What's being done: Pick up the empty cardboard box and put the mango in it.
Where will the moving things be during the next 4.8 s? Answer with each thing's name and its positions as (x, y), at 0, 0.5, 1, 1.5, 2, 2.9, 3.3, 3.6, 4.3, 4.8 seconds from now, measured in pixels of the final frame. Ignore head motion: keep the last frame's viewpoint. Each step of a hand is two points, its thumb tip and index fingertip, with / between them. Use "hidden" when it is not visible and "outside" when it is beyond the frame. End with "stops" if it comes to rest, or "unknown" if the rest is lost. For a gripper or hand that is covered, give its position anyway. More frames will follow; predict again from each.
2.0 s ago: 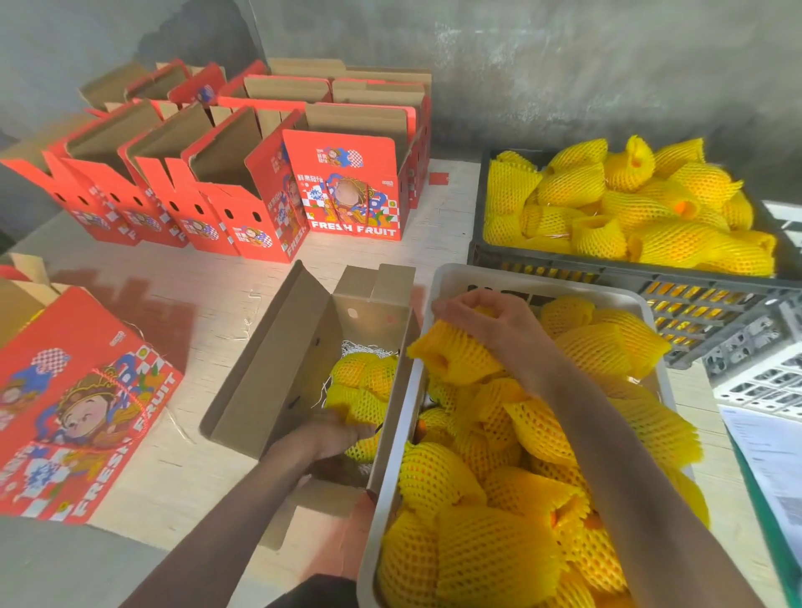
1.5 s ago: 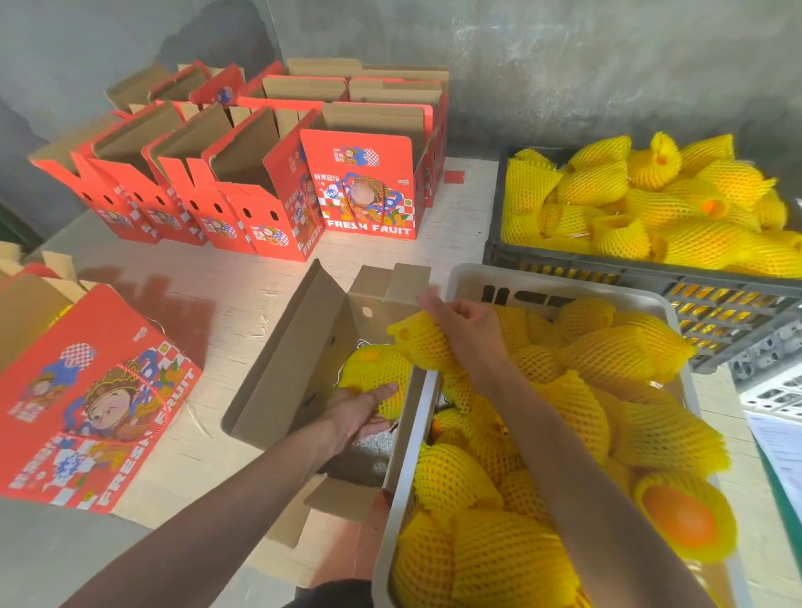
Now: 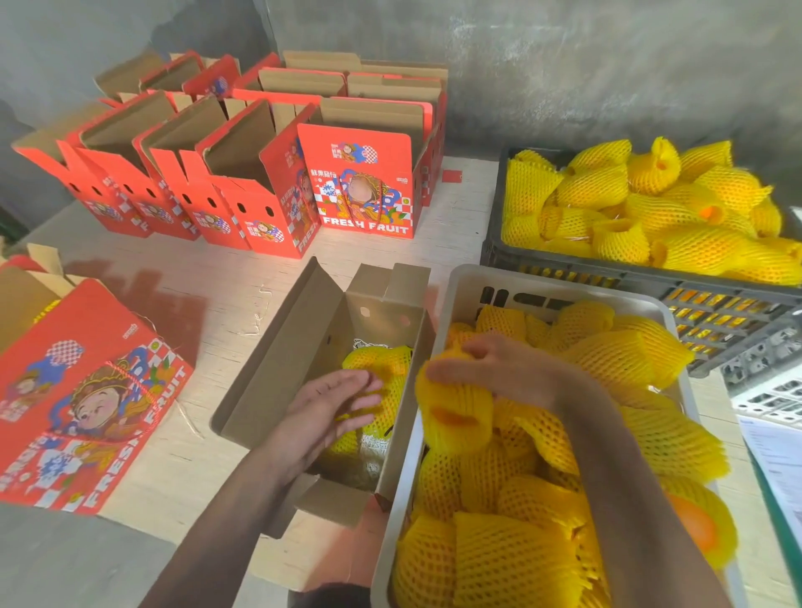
mango in yellow foam net: (454, 404) (359, 401) (373, 455) stops
mango in yellow foam net: hidden hidden (518, 416) (490, 424) (449, 421) (370, 345) (374, 352) (357, 348) hidden hidden
mango in yellow foam net: hidden hidden hidden hidden (532, 372) (518, 353) (512, 348) (452, 306) (398, 339) (398, 340)
mango in yellow foam net: hidden hidden hidden hidden hidden (516, 412) (516, 412) (516, 412) (524, 410) (390, 339)
left hand: (369, 378)/(378, 379) (370, 367)/(373, 375) (391, 418)/(389, 430) (408, 393)/(417, 381) (407, 396)/(422, 397) (355, 362)/(386, 321) (392, 357)/(399, 326) (442, 308)/(439, 306) (393, 352)/(402, 341) (392, 311)/(394, 318)
right hand: (425, 367)/(445, 383) (402, 334)/(401, 343) (493, 428)/(504, 387) (466, 351)/(459, 338) (427, 449)/(425, 381) (505, 374)/(528, 352) (485, 355)/(504, 332) (465, 291)/(454, 271) (490, 408)/(486, 376) (479, 289)/(483, 272)

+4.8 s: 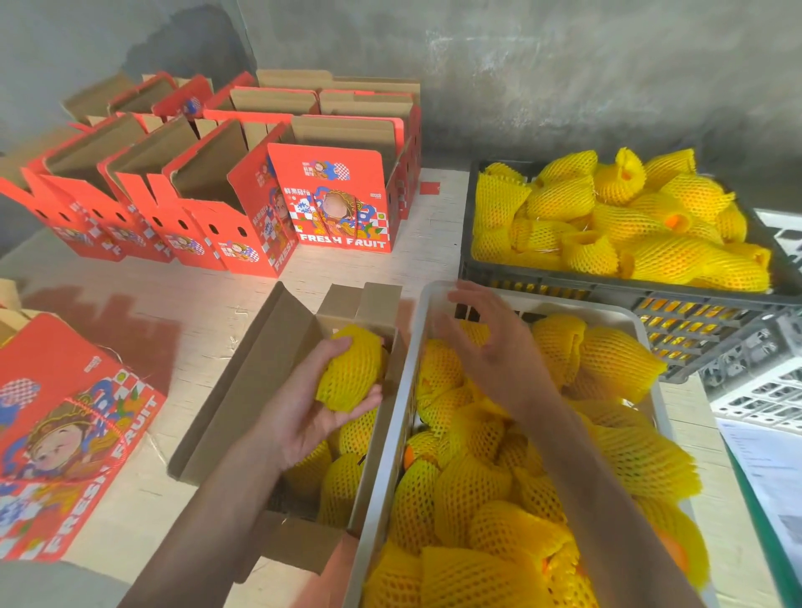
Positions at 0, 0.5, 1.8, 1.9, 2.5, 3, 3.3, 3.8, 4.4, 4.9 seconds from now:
mango in yellow foam net: (351, 367) (330, 385) (321, 382) stops
mango in yellow foam net: hidden (483, 401) (357, 407) (356, 411) stops
mango in yellow foam net: hidden hidden hidden hidden (382, 350) (336, 372) (314, 461) (309, 485) (290, 491) (290, 491)
mango in yellow foam net: (415, 505) (415, 505) (415, 505) (415, 505) (415, 505) (415, 505) (415, 505) (405, 502) (419, 472) (347, 384)
left hand: (352, 339)/(360, 342) (337, 430)/(320, 390) (364, 404)/(353, 379) (355, 417)/(355, 383) (376, 353)/(397, 357) (356, 352)/(339, 330) (295, 483)/(322, 462) (337, 446)/(336, 442) (319, 395)/(326, 397) (370, 417)/(353, 349)
right hand: (440, 312)/(447, 292) (470, 405)/(486, 373) (425, 470)/(456, 429) (426, 467)/(459, 431) (397, 358)/(396, 321) (388, 366)/(375, 351) (406, 362)/(398, 359) (394, 540)/(414, 483) (398, 480)/(403, 417) (344, 398)/(352, 358)

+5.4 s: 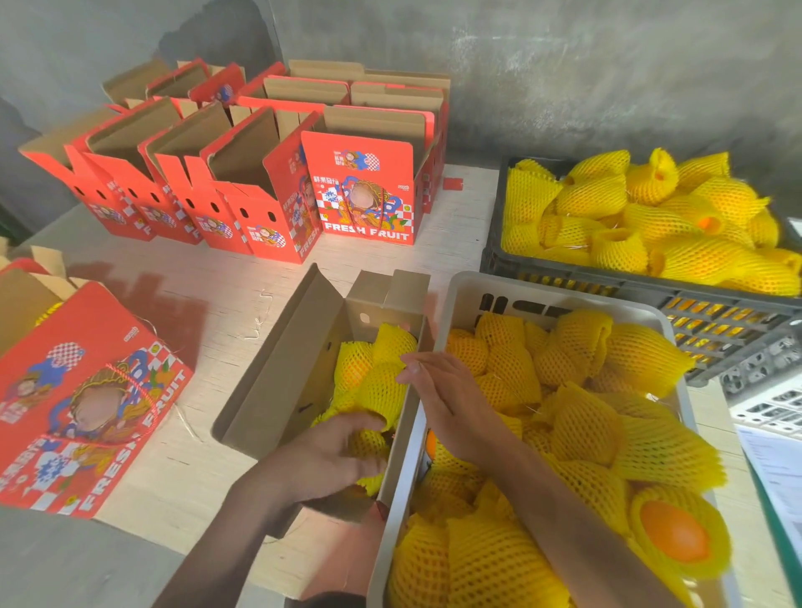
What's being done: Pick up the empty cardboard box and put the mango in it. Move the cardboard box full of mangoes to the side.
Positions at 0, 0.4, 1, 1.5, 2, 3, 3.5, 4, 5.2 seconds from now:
red cardboard fruit box: (335, 395) (335, 395) (335, 395) (335, 395) (335, 395) (335, 395) (339, 399) (275, 404) (143, 402)
red cardboard fruit box: (263, 188) (263, 188) (263, 188) (263, 188) (263, 188) (263, 188) (263, 188) (263, 188) (252, 171)
mango in yellow foam net: hidden (473, 387) (458, 375) (352, 370) (354, 367) (334, 397) (334, 397) (334, 397) hidden
mango in yellow foam net: (451, 451) (451, 451) (451, 451) (451, 451) (439, 443) (373, 342) (142, 343) stops
left hand: (382, 467)/(383, 422) (388, 474)/(352, 413) (382, 386)/(372, 392) (369, 387)/(345, 335) (371, 408)/(358, 336) (386, 371)/(393, 323) (322, 350)/(295, 282) (206, 375)/(196, 376) (175, 183)/(186, 174)
right hand: (421, 367)/(403, 383) (454, 374)/(462, 380) (435, 361)/(466, 367) (440, 409)/(444, 405) (432, 471)/(440, 421) (373, 286)/(383, 312) (389, 365)/(424, 332) (334, 366)/(350, 353) (207, 202)/(216, 189)

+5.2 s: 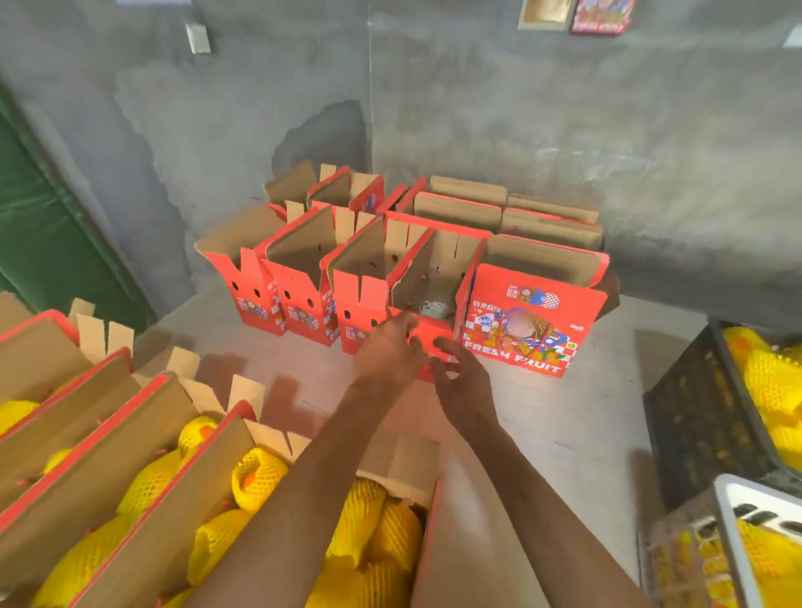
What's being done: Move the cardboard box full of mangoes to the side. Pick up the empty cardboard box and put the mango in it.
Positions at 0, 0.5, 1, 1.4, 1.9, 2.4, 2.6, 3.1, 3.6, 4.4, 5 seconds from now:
red cardboard fruit box: (432, 301) (430, 301) (447, 363) (545, 444) (585, 540) (562, 541) (642, 607) outside stops
mango in yellow foam net: hidden hidden hidden hidden hidden hidden hidden outside outside (682, 562) (693, 589)
mango in yellow foam net: hidden hidden hidden hidden hidden hidden hidden hidden hidden (730, 572) (787, 572)
left hand: (411, 338)/(416, 325) (426, 324)/(429, 326) (476, 386)/(475, 382) (578, 490)/(584, 485) outside outside outside outside/(717, 603) outside (641, 523)/(663, 558) (670, 544)/(683, 542)
right hand: (435, 358)/(438, 340) (451, 311)/(442, 311) (501, 361)/(499, 384) (626, 457)/(654, 514) (694, 548)/(682, 529) (668, 602)/(644, 573) (775, 562)/(736, 542) outside outside/(761, 587) outside/(711, 549) (770, 577)/(787, 539)

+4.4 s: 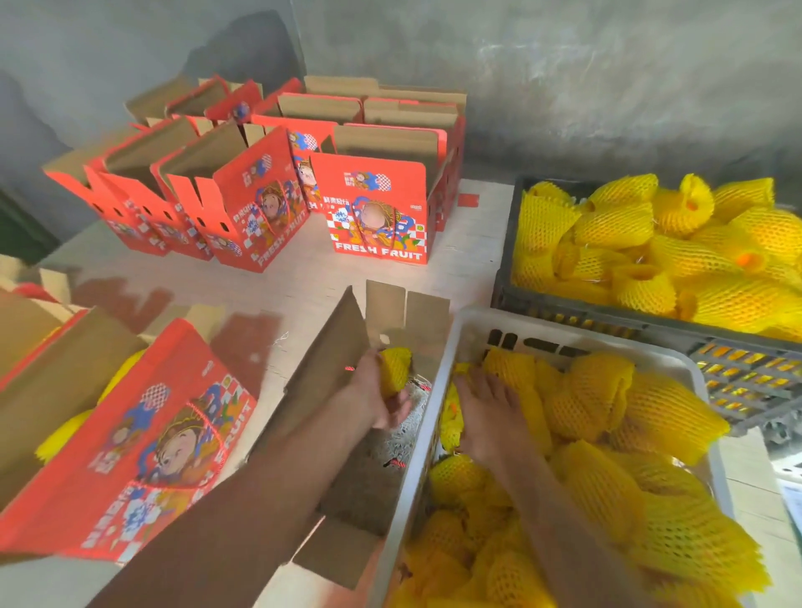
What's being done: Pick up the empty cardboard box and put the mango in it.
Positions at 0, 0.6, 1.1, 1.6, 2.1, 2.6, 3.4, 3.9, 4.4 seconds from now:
mango in yellow foam net: (395, 370) (381, 383) stops
mango in yellow foam net: (464, 382) (479, 366) (391, 390) (406, 411) (403, 420) (400, 429) stops
mango in yellow foam net: hidden hidden hidden (498, 413) (471, 344) (366, 423) hidden hidden hidden
mango in yellow foam net: hidden hidden (506, 368) (506, 368) (506, 370) (506, 371) (358, 399) (379, 479) (379, 479)
mango in yellow foam net: hidden hidden hidden hidden hidden hidden hidden (470, 390) (462, 345)
left hand: (389, 351)/(404, 376) (388, 357)/(417, 361) (386, 362)/(391, 372) (389, 417)/(395, 411) (377, 355)/(407, 359) (382, 428)/(377, 416) (342, 354)/(391, 364) (383, 399)/(383, 419) (364, 364)/(386, 372)
right hand: (462, 433)/(456, 369) (459, 371)/(501, 346) (481, 377)/(491, 385) (490, 433)/(518, 385) (472, 330)/(474, 326) (483, 385)/(529, 360) (470, 329)/(449, 341) (434, 426)/(492, 391) (503, 330)/(486, 324)

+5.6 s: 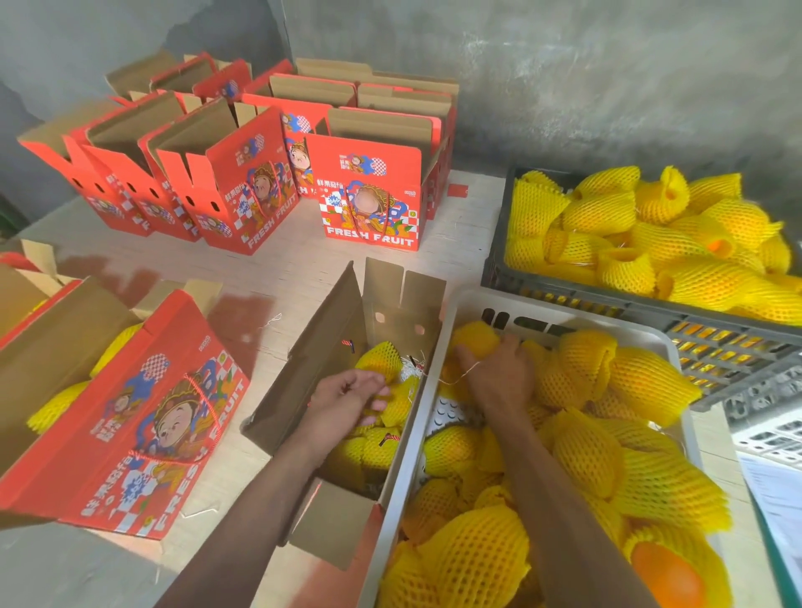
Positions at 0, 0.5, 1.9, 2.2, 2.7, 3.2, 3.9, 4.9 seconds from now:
mango in yellow foam net: (474, 345) (384, 354) (414, 358) stops
mango in yellow foam net: hidden hidden (371, 366) (375, 350) (375, 350) (375, 350) (375, 350) hidden
mango in yellow foam net: hidden hidden hidden (498, 370) (499, 381) (475, 364) (386, 398) (385, 419)
mango in yellow foam net: hidden hidden hidden hidden hidden hidden (451, 424) (368, 366)
left hand: (380, 380)/(384, 384) (396, 337)/(400, 339) (355, 336)/(355, 346) (379, 372)/(393, 379) (388, 379)/(398, 388) (388, 372)/(396, 382) (398, 369)/(386, 372) (369, 337)/(383, 336)
right hand: (459, 346)/(501, 339) (484, 315)/(462, 326) (486, 360)/(493, 348) (477, 399)/(507, 363) (483, 399)/(502, 365) (460, 357)/(493, 366) (446, 440)/(455, 413) (454, 339)/(463, 326)

